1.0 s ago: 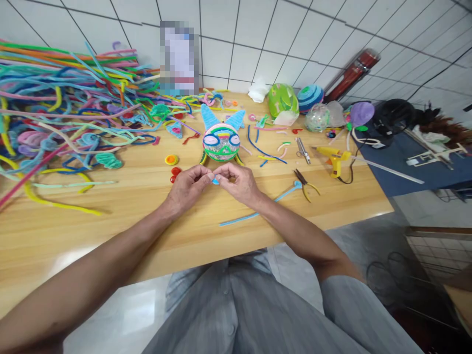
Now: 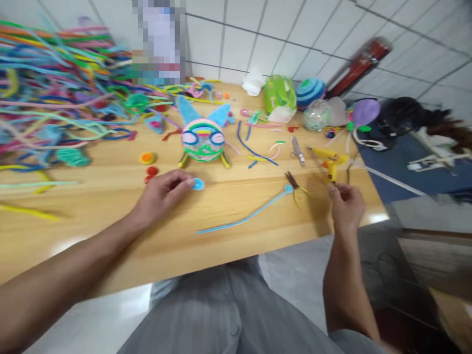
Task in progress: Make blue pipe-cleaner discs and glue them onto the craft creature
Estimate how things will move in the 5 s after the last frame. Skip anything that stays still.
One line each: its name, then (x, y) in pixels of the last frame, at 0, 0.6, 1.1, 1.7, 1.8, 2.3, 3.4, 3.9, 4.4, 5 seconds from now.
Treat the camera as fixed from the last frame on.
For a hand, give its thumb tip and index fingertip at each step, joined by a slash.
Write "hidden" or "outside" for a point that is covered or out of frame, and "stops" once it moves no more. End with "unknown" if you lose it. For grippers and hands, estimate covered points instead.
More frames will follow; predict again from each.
small blue pipe-cleaner disc: (198, 184) (200, 186) (201, 188) (212, 187) (213, 184) (212, 188) stops
yellow hot glue gun: (331, 160) (335, 158) (282, 155) (258, 157) (257, 159) (250, 166) (247, 167) stops
left hand: (197, 182)/(194, 186) (200, 184)/(196, 187) (196, 186)/(198, 189) (206, 183)/(209, 187) stops
right hand: (330, 185)/(334, 186) (328, 166)/(334, 167) (267, 166)/(283, 162) (255, 165)/(256, 164) (254, 167)/(254, 162) (251, 173)/(249, 166) (251, 175)/(254, 176) stops

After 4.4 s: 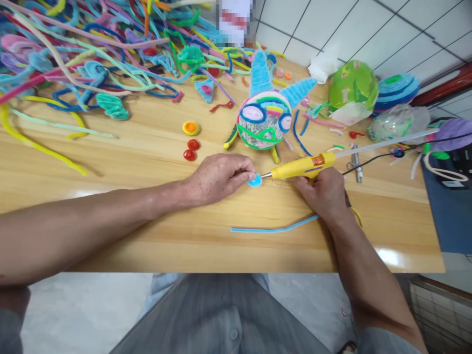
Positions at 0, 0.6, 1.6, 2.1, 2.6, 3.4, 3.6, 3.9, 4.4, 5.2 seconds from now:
yellow hot glue gun: (305, 167) (305, 167) (308, 165) (308, 166) (311, 165) (311, 165) (310, 165) (309, 166) (311, 165) (438, 144)
left hand: (253, 175)/(252, 179) (251, 176)/(250, 180) (254, 175)/(250, 179) (254, 174)/(251, 179) (256, 171)/(251, 178) (256, 172)/(250, 179) (255, 174)/(250, 178) (255, 173)/(250, 179) (257, 172)/(250, 178) (260, 169)/(251, 176)
right hand: (300, 177)/(306, 183) (299, 177)/(305, 182) (300, 177)/(310, 184) (300, 177)/(311, 184) (303, 176)/(315, 186) (304, 176)/(311, 184) (301, 176)/(311, 185) (302, 176)/(311, 185) (303, 177)/(314, 185) (394, 154)/(407, 160)

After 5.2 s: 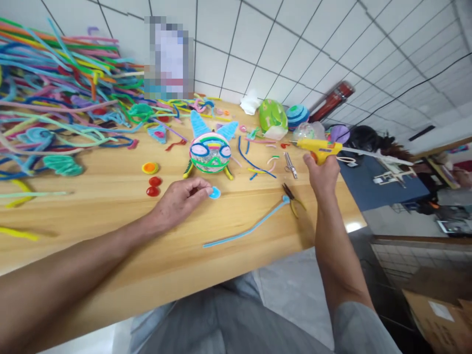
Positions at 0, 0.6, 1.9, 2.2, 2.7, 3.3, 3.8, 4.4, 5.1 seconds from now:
yellow hot glue gun: (319, 148) (320, 171) (313, 171) stops
right hand: (304, 156)/(313, 159) (314, 182)/(322, 180) (220, 193)/(217, 193) (222, 193)/(219, 191) (221, 193)/(219, 192) (220, 194)/(219, 193) (221, 194)/(220, 196) stops

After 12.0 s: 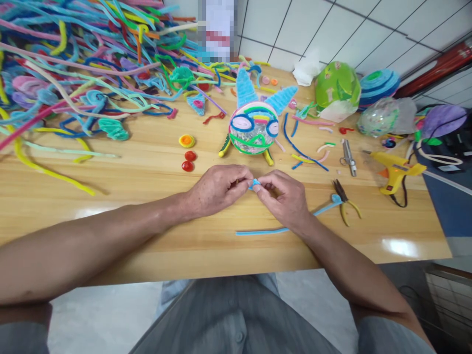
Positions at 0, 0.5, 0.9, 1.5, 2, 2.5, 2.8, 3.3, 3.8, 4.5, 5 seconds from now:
right hand: (256, 185)/(256, 190) (257, 185)/(255, 184) (264, 181)/(260, 187) (265, 183)/(264, 192) (267, 179)/(263, 191) (264, 182)/(263, 188) (266, 180)/(264, 190) (266, 182)/(259, 186) (259, 185)/(257, 189) stops

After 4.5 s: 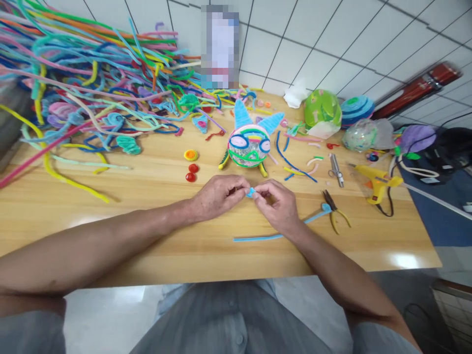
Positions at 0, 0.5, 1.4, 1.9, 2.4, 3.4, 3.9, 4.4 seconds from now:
right hand: (255, 193)/(253, 196) (254, 194)/(253, 199) (263, 186)/(260, 197) (255, 192)/(257, 179) (253, 191)/(255, 180) (253, 197)/(250, 192) (252, 198)/(252, 195) (252, 198)/(252, 196)

